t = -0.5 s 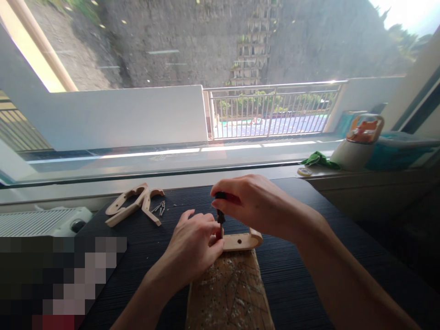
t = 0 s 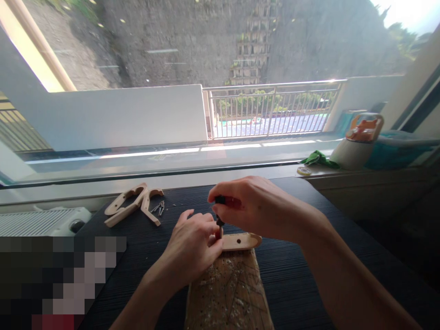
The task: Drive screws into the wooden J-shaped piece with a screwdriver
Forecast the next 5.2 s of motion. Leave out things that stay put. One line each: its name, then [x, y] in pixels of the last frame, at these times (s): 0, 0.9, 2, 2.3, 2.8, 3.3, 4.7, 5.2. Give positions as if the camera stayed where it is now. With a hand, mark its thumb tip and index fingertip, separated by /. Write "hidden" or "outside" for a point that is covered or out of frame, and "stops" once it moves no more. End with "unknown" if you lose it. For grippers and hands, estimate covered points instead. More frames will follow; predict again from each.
stubby red and black screwdriver: [221, 206] [223, 204] [215, 207] [217, 205] [218, 204] [213, 204] [221, 200] [224, 197]
wooden J-shaped hook piece: [232, 242] [232, 242] [232, 243] [232, 242] [232, 242] [231, 243] [230, 233] [234, 232]
left hand: [219, 236]/[218, 247] [219, 237]/[219, 246] [219, 236]/[218, 246] [219, 236]/[219, 245] [218, 237]/[220, 244] [218, 237]/[218, 242] [223, 235]/[221, 235] [223, 229]/[220, 237]
right hand: [217, 208]/[213, 206] [218, 201]/[221, 201] [214, 208]/[210, 207] [210, 206]/[216, 203] [211, 201]/[213, 200] [209, 209]/[207, 204] [220, 205]/[213, 199] [221, 203]/[216, 196]

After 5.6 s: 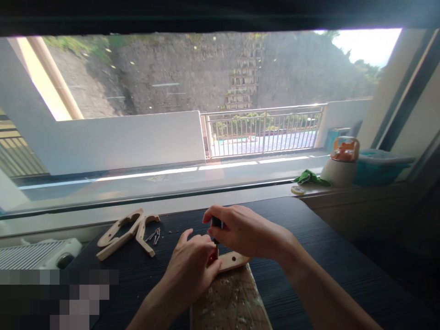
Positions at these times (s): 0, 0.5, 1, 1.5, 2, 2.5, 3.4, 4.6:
right hand: [212, 231]/[205, 224] [213, 232]/[204, 226] [206, 231]/[199, 225] [206, 232]/[199, 224] [209, 222]/[203, 226] [210, 228]/[199, 224] [208, 231]/[199, 229] [209, 227]/[207, 225]

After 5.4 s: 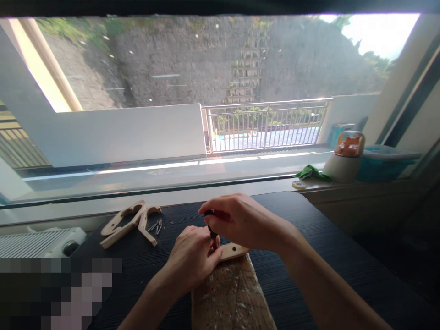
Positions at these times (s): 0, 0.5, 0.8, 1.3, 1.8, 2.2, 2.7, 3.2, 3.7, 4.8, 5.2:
right hand: [211, 219]/[201, 216] [207, 219]/[204, 215] [208, 218]/[206, 215] [209, 220]/[206, 217] [211, 222]/[207, 220] [205, 218]/[211, 215] [210, 219]/[209, 219] [212, 221]/[204, 218] [210, 216]/[211, 215] [211, 218]/[211, 218] [211, 225]/[204, 226]

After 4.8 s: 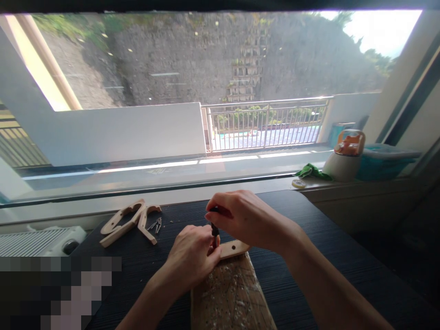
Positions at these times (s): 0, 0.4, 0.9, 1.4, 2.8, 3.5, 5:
left hand: [218, 244]/[215, 251] [218, 245]/[216, 246] [218, 244]/[215, 251] [218, 245]/[214, 252] [217, 245]/[214, 250] [218, 244]/[211, 252] [220, 256]/[212, 254]
right hand: [210, 217]/[210, 217] [210, 224]/[203, 224] [209, 216]/[211, 215] [212, 212]/[214, 214] [211, 219]/[209, 217] [208, 216]/[210, 215] [208, 221]/[208, 219]

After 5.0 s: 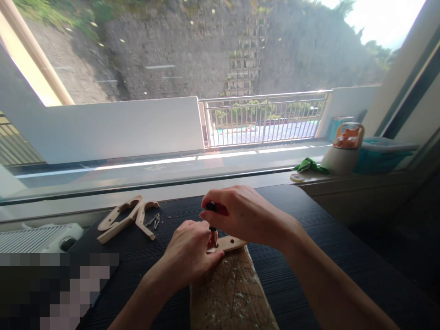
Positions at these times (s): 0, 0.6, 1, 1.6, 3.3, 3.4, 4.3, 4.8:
wooden J-shaped hook piece: [225, 244] [223, 243] [222, 243] [220, 246] [221, 245] [220, 245] [214, 246] [215, 243]
left hand: [219, 250]/[210, 247] [218, 247]/[211, 247] [219, 247]/[212, 246] [220, 243]/[215, 246] [218, 251]/[220, 250] unknown
right hand: [205, 215]/[205, 213] [198, 219]/[210, 217] [205, 214]/[210, 213] [211, 226]/[214, 219] [212, 223]/[208, 224] [215, 217]/[211, 217] [202, 224]/[201, 223] [203, 221]/[199, 223]

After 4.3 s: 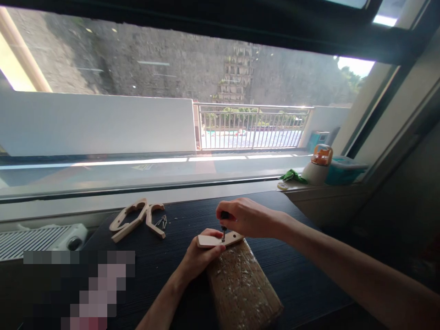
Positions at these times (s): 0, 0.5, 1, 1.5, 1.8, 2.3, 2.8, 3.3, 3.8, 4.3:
stubby red and black screwdriver: [225, 219] [224, 217] [221, 219] [223, 229] [222, 232] [222, 231] [223, 226] stops
right hand: [223, 223]/[220, 222] [224, 220]/[220, 222] [222, 220]/[221, 224] [227, 225]/[232, 228] [233, 229]/[237, 234] [227, 225]/[229, 231] [225, 230]/[226, 225] [228, 222]/[228, 225] [226, 224]/[224, 228] [225, 224]/[226, 222]

